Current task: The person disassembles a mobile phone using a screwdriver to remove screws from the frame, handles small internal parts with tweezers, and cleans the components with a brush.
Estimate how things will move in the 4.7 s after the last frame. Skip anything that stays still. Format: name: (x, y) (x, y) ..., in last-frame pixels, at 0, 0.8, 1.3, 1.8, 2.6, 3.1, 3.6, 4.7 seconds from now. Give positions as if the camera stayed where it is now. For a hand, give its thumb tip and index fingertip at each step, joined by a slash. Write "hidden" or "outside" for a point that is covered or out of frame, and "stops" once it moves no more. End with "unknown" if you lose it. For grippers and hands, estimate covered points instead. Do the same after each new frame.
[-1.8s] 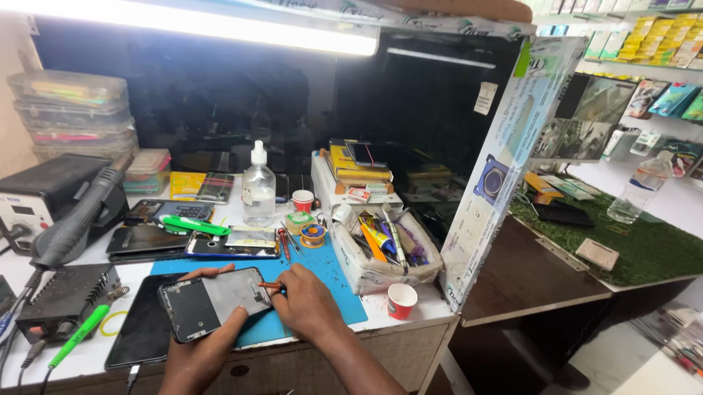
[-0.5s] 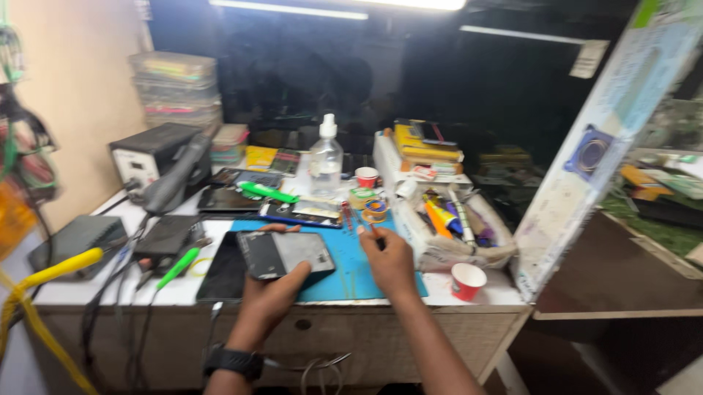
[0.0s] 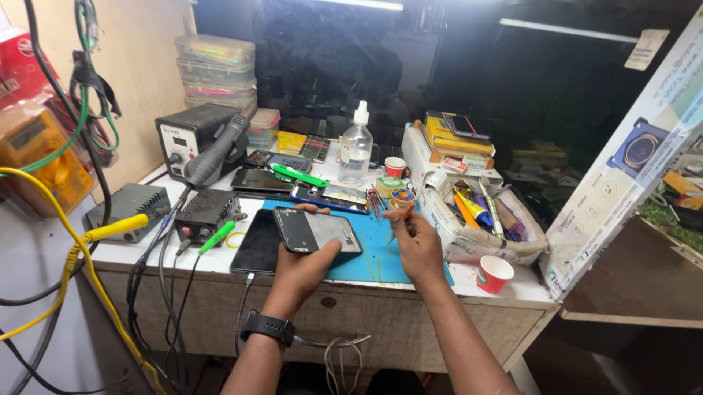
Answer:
copper-handled precision tool: (397, 228) (397, 239) (393, 242) (396, 240) (389, 234) (388, 234) (384, 229) (380, 225)
left hand: (336, 243)/(316, 210) (334, 227)/(315, 205) stops
right hand: (390, 214)/(388, 216) (382, 236)/(389, 238) (376, 238)/(383, 242) (379, 234)/(388, 238) (376, 234)/(388, 239) (375, 235)/(388, 241) (369, 228)/(383, 234) (363, 225)/(374, 230)

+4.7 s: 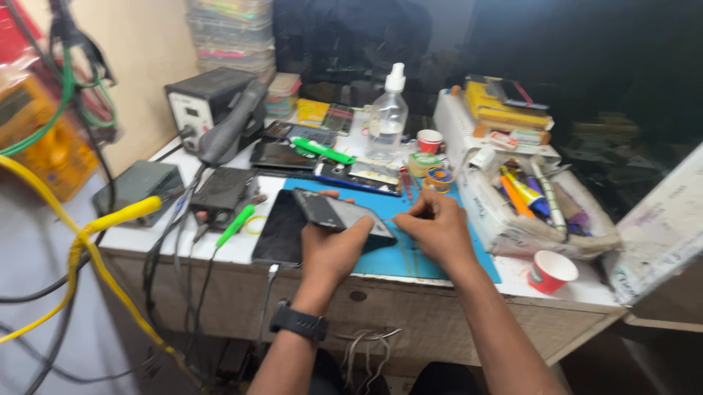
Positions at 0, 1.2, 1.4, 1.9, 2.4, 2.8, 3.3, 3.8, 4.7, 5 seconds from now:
grey and black phone frame: (343, 214) (344, 209) (348, 204) stops
copper-handled precision tool: (418, 218) (426, 218) (442, 216) (441, 227) (439, 226) (440, 229) (441, 228) (439, 227) stops
left hand: (365, 219)/(341, 195) (357, 215)/(347, 181) (362, 218)/(353, 180) stops
right hand: (398, 218)/(411, 223) (405, 217)/(415, 215) (418, 217)/(426, 210) (416, 225)/(425, 228) (414, 225)/(425, 228) (416, 225)/(428, 229) (415, 223)/(429, 229) (415, 223)/(426, 228) stops

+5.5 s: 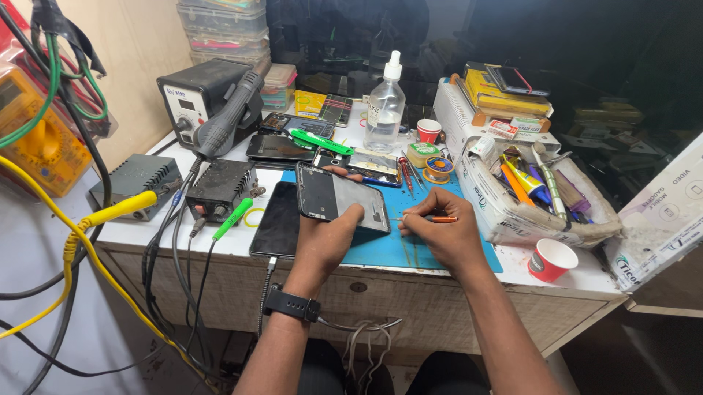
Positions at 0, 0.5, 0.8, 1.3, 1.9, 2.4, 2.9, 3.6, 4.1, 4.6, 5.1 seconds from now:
grey and black phone frame: (342, 197) (344, 199) (343, 198) (343, 197) (341, 198) (343, 199) (356, 194) (358, 194) (353, 201) (345, 216) (346, 208)
copper-handled precision tool: (431, 218) (431, 220) (431, 218) (430, 219) (431, 219) (440, 207) (435, 208) (442, 206) (461, 210) (446, 223) (446, 247)
left hand: (357, 210)/(345, 175) (358, 210)/(346, 175) (359, 210)/(345, 176) (358, 210)/(344, 175) (358, 211)/(345, 175) (360, 211)/(346, 174) (375, 208)/(358, 164) (375, 209)/(359, 169) (367, 213)/(358, 177) (372, 221)/(344, 189) (371, 212)/(345, 181)
right hand: (408, 216)/(418, 221) (406, 214)/(416, 219) (408, 212)/(419, 217) (406, 216)/(417, 220) (408, 216)/(417, 220) (419, 196)/(421, 194) (413, 199)/(413, 205) (415, 195)/(413, 203) (452, 183)/(441, 196) (423, 220)/(428, 218) (425, 242)/(436, 240)

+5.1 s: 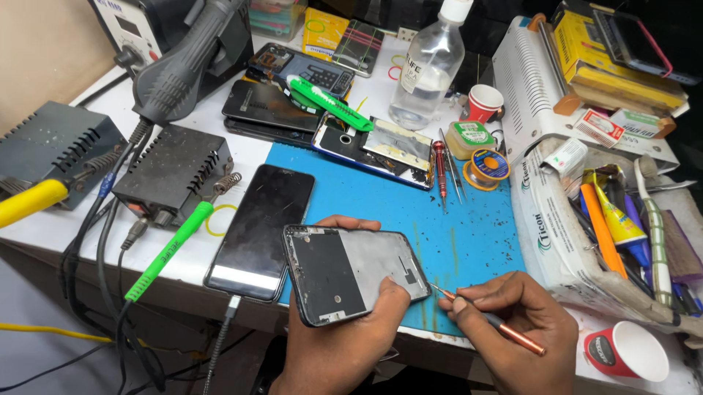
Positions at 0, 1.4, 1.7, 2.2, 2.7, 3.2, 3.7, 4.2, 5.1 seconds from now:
copper-handled precision tool: (492, 321) (486, 322) (486, 332) (482, 324) (469, 294) (472, 292) (475, 293) (477, 304) (477, 305)
right hand: (461, 304)/(478, 309) (456, 311)/(469, 312) (455, 319)/(467, 321) (451, 310)/(463, 312) (441, 285)/(450, 286) (444, 287)/(456, 287) (445, 286)/(455, 288) stops

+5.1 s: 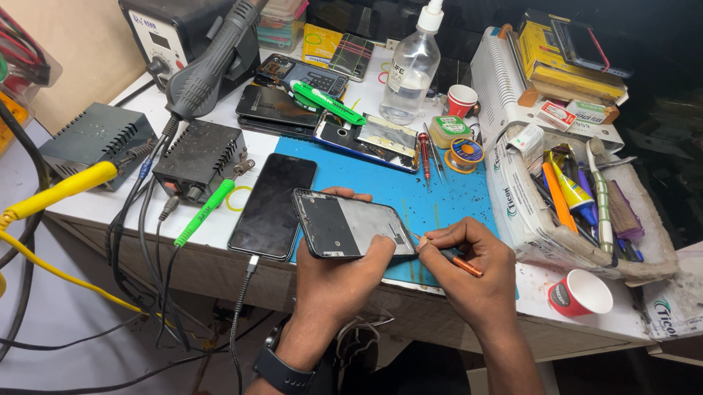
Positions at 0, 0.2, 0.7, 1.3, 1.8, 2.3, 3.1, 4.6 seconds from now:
grey and black phone frame: (354, 225) (353, 224) (354, 225) (353, 226) (354, 226) (353, 244) (356, 285) (343, 242)
copper-handled precision tool: (451, 257) (450, 252) (453, 253) (449, 243) (453, 248) (476, 251) (512, 285) (450, 260)
left hand: (383, 240)/(353, 194) (384, 240)/(352, 193) (384, 239)/(352, 193) (383, 240)/(353, 196) (382, 242)/(352, 195) (382, 252)/(355, 199) (392, 295)/(353, 228) (367, 251)/(342, 208)
right hand: (423, 244)/(433, 248) (421, 241)/(429, 244) (422, 242)/(434, 244) (421, 232)/(430, 234) (424, 237)/(433, 239) (446, 225)/(434, 222) (480, 242)/(444, 254) (424, 246)/(427, 246)

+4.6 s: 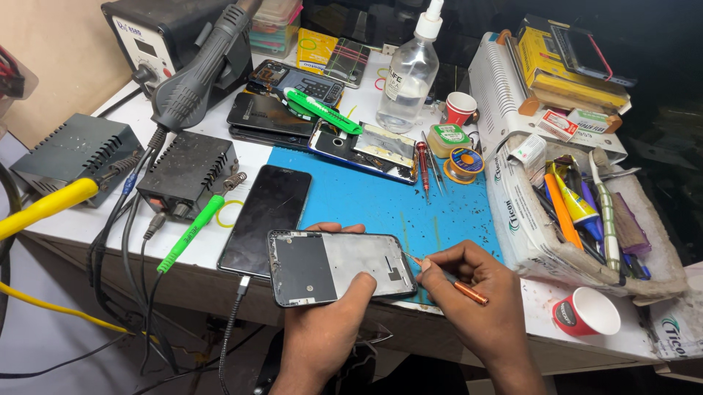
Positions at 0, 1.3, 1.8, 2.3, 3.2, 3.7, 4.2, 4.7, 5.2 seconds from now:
copper-handled precision tool: (453, 282) (449, 283) (445, 284) (441, 282) (438, 283) (437, 293) (433, 288) (439, 294) (434, 278)
right hand: (426, 267)/(428, 266) (428, 263)/(432, 272) (424, 259)/(430, 270) (422, 261)/(426, 271) (421, 262)/(426, 272) (418, 263)/(428, 277) (415, 263)/(429, 277) (421, 268)/(432, 283) (417, 255)/(424, 271)

